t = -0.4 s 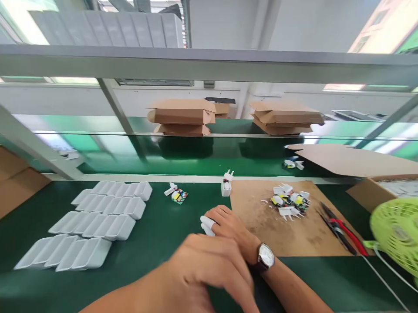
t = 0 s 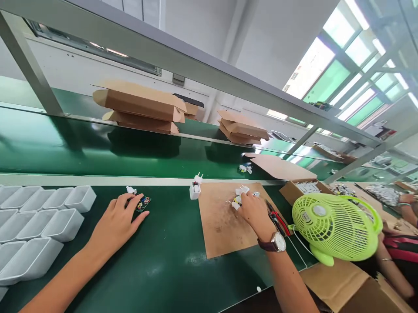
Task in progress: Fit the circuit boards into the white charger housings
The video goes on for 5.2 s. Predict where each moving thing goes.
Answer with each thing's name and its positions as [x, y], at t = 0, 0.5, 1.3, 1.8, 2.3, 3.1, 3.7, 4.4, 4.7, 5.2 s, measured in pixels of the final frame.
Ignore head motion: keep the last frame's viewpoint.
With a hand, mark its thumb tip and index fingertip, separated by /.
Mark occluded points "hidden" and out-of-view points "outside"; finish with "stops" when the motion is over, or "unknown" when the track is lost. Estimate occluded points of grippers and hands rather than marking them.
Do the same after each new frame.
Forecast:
circuit board with white plug: [141, 202] [179, 240] hidden hidden hidden [179, 226] [181, 210] [171, 219] stops
circuit board with white plug: [246, 168] [246, 168] [246, 168] [222, 167] [208, 200] [233, 211] stops
white charger housing: [33, 259] [33, 259] [33, 259] [33, 259] [33, 259] [122, 240] [157, 224] stops
left hand: [144, 209]/[143, 198] [170, 246]/[183, 229] [171, 250]/[177, 248] [177, 259]/[179, 252] [177, 256]/[175, 250] [120, 247]/[122, 248] [163, 229]/[163, 202] [158, 230]/[162, 202] [159, 232]/[164, 204] [160, 230]/[166, 203]
right hand: [240, 202]/[239, 201] [209, 225]/[206, 211] [248, 202]/[239, 199] [217, 169]/[220, 167] [212, 193]/[206, 192] [189, 227]/[178, 219] [189, 220]/[184, 205] [184, 229]/[174, 210] [184, 229]/[170, 215] [185, 232]/[172, 226]

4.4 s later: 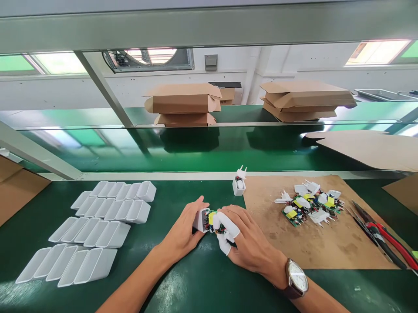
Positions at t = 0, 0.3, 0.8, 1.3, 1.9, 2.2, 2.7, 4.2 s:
white charger housing: [202, 220] [202, 222] [203, 221] [203, 222] [203, 221] [203, 222] [212, 219] [209, 222]
left hand: [204, 226]/[204, 199] [205, 227]/[206, 201] [205, 225]/[208, 201] [206, 226]/[209, 201] [207, 226]/[208, 201] [208, 228]/[209, 202] [207, 229]/[214, 210] [206, 223]/[208, 212]
right hand: [229, 231]/[215, 212] [229, 231]/[213, 215] [231, 233]/[216, 226] [230, 231]/[216, 220] [229, 230]/[216, 215] [230, 231]/[215, 218] [227, 223]/[215, 213] [219, 228]/[212, 219]

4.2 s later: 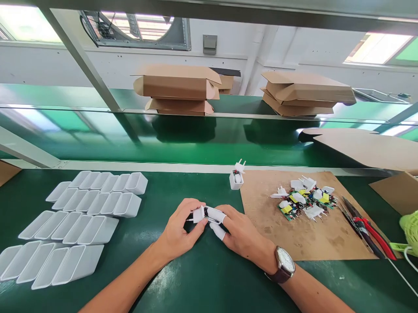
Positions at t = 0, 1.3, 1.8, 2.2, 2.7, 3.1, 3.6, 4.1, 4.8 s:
circuit board with white plug: [203, 215] [207, 207] [224, 175] stops
white charger housing: [204, 217] [203, 212] [223, 180] stops
white charger housing: [129, 205] [129, 205] [129, 205] [129, 205] [145, 204] [198, 207] [189, 208] [190, 207] [195, 213]
circuit board with white plug: hidden hidden hidden hidden [284, 207] [253, 223] [209, 223] [206, 221] [208, 219]
left hand: [202, 218]/[205, 206] [203, 216]/[194, 191] [223, 187]/[218, 166] [179, 195]/[180, 180] [148, 212]/[145, 218] [198, 216]/[196, 220] [192, 216]/[190, 218] [192, 215]/[191, 197] [198, 219]/[195, 194]
right hand: [215, 223]/[208, 214] [219, 217]/[211, 205] [242, 193]/[239, 172] [255, 192]/[246, 179] [290, 194]/[283, 198] [262, 205]/[258, 204] [230, 222]/[201, 215] [220, 223]/[204, 209] [226, 227]/[214, 216]

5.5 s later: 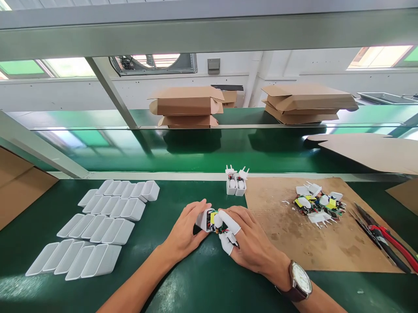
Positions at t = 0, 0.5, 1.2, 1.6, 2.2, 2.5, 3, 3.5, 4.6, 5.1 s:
white charger housing: [204, 220] [205, 220] [212, 225] [211, 223] [214, 217] [214, 219] stops
circuit board with white plug: [215, 221] [215, 220] [216, 225] [207, 222] [213, 215] [211, 216] [211, 215] stops
left hand: [207, 225]/[207, 202] [208, 226]/[207, 202] [213, 235]/[214, 205] [205, 228]/[205, 199] [213, 240]/[198, 196] [204, 219]/[205, 211] [205, 220]/[204, 213] [205, 220]/[204, 213] [215, 234]/[203, 199] [213, 231]/[203, 203]
right hand: [235, 232]/[218, 220] [233, 229]/[218, 213] [228, 229]/[219, 213] [221, 231]/[210, 225] [227, 228]/[218, 227] [223, 226]/[213, 217] [222, 227]/[215, 217] [222, 227]/[214, 215] [225, 230]/[214, 227] [220, 212]/[210, 211]

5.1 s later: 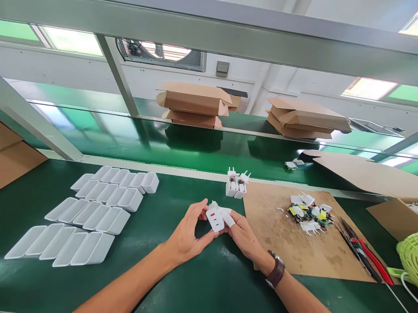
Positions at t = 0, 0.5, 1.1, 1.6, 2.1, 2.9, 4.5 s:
white charger housing: [215, 218] [215, 219] [214, 218] [215, 216] [213, 221] [203, 210] [220, 188]
circuit board with white plug: [214, 211] [213, 213] [213, 215] [215, 213] [210, 211] [204, 208] [221, 182]
circuit board with white plug: [293, 164] [293, 164] [293, 164] [293, 164] [293, 164] [293, 164] [236, 187]
left hand: [212, 229]/[208, 200] [212, 230]/[208, 201] [221, 252]/[198, 194] [222, 251]/[200, 195] [214, 232]/[204, 200] [202, 213]/[201, 191] [211, 195]/[217, 178]
right hand: [222, 211]/[210, 209] [221, 212]/[209, 211] [222, 225]/[212, 219] [221, 224]/[214, 220] [221, 215]/[212, 215] [239, 204]/[231, 196] [245, 184]/[239, 173]

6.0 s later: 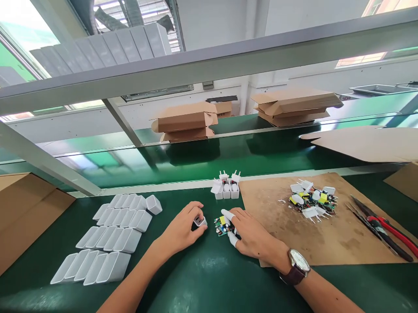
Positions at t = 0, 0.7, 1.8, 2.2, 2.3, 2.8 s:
circuit board with white plug: [222, 225] [212, 206] [207, 216] stops
white charger housing: [199, 223] [206, 226] [207, 229] stops
left hand: [200, 223]/[200, 219] [210, 235]/[204, 203] [209, 224]/[209, 214] stops
right hand: [235, 230]/[220, 216] [231, 220]/[226, 201] [227, 235]/[216, 216] [230, 237]/[215, 223] [229, 236]/[214, 222] [228, 236]/[214, 219]

